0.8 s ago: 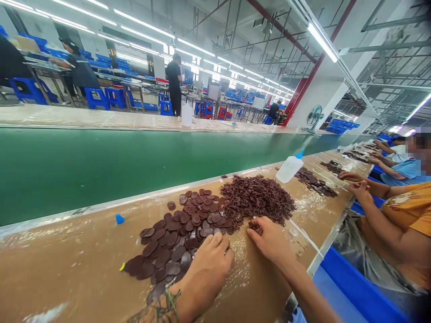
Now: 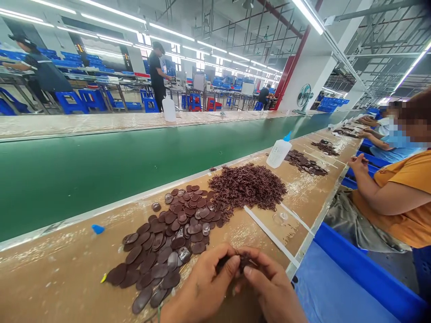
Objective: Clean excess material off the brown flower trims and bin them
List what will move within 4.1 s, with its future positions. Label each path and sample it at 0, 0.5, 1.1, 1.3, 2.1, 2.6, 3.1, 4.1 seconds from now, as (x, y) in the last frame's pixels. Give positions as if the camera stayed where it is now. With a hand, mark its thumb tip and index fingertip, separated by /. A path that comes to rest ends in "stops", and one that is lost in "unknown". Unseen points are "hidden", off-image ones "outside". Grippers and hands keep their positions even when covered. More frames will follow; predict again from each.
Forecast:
brown spiky flower trim: (244, 263) (249, 267) (289, 217) (288, 216) (289, 213) (291, 215) (330, 243) (266, 252)
brown oval disc: (223, 262) (223, 266) (222, 268) (223, 268) (224, 269) (224, 270) (230, 258) (230, 250)
left hand: (238, 257)/(238, 276) (241, 261)/(234, 277) (236, 262)/(234, 279) (236, 264)/(235, 278) (236, 264)/(234, 280) (236, 264)/(237, 276) (232, 256)/(240, 258) (235, 251)/(227, 254)
right hand: (242, 266)/(239, 251) (255, 263)/(251, 263) (287, 214)/(288, 216) (288, 213)/(289, 215) (289, 212)/(289, 212) (293, 212)/(293, 212) (325, 239)/(329, 247) (268, 250)/(263, 262)

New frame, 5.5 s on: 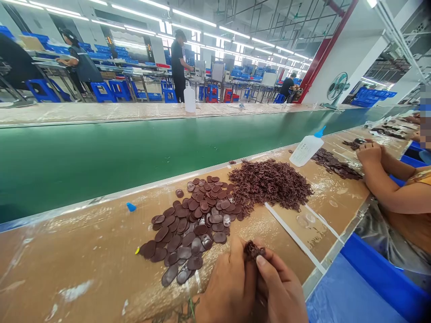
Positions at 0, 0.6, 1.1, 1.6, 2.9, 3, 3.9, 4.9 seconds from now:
brown spiky flower trim: (254, 251) (258, 255) (260, 261) (261, 262) (260, 258) (261, 256) (323, 274) hidden
brown oval disc: (249, 252) (254, 256) (255, 264) (256, 265) (257, 260) (257, 257) (323, 274) hidden
left hand: (248, 257)/(248, 252) (252, 266)/(255, 258) (257, 272)/(259, 252) (258, 274)/(262, 252) (257, 271)/(258, 246) (257, 271)/(257, 246) (241, 241)/(242, 235) (242, 239)/(244, 235)
right hand: (257, 253)/(252, 249) (257, 254)/(254, 258) (260, 260)/(258, 261) unknown

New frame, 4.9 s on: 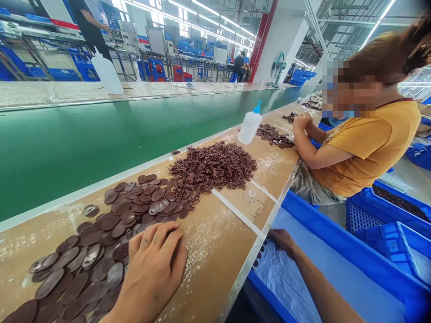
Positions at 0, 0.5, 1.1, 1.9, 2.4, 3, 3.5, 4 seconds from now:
brown spiky flower trim: hidden hidden hidden (246, 177) (232, 224) (204, 253) (265, 197) (259, 193)
left hand: (181, 242)/(185, 236) (181, 243)/(184, 235) (170, 242)/(180, 234) (173, 247)/(190, 240) (183, 256)/(201, 261) (196, 257)/(196, 269) (203, 260)/(196, 277) (203, 262)/(197, 279)
right hand: (265, 231)/(266, 235) (265, 231)/(266, 236) (278, 188)/(274, 191) (240, 182)/(245, 182) (233, 214)/(242, 216) (199, 252)/(204, 252) (266, 191)/(268, 198) (257, 189)/(258, 192)

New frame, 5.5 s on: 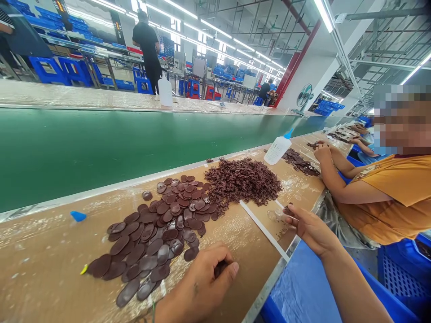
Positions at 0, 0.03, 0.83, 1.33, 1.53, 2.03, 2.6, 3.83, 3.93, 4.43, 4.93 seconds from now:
brown spiky flower trim: (288, 211) (289, 210) (312, 251) (258, 259) (249, 253) (228, 257) (223, 249) (227, 256) stops
brown oval disc: (220, 267) (220, 266) (228, 255) (227, 246) (222, 239) (220, 245) (219, 248) (222, 257) (223, 257) stops
left hand: (233, 264)/(232, 276) (232, 264)/(233, 275) (236, 256)/(232, 257) (231, 243)/(227, 244) (230, 242)/(221, 246) (224, 251)/(222, 258) (218, 253)/(217, 257) (224, 266)/(227, 267) (224, 265)/(228, 269) (223, 263)/(225, 269) (224, 263)/(227, 265)
right hand: (287, 206)/(286, 208) (288, 206)/(287, 208) (312, 251)/(313, 259) (261, 258)/(253, 262) (251, 257)/(244, 258) (227, 259)/(223, 251) (224, 252)/(221, 246) (229, 255)/(226, 246) stops

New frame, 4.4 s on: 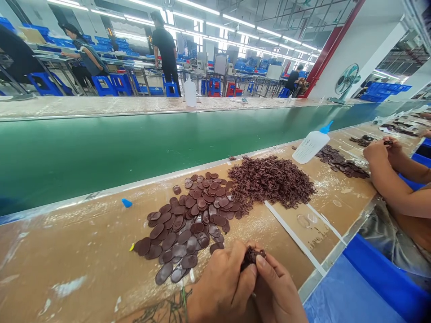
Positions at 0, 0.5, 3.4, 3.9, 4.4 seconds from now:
brown oval disc: (250, 257) (251, 254) hidden hidden (259, 254)

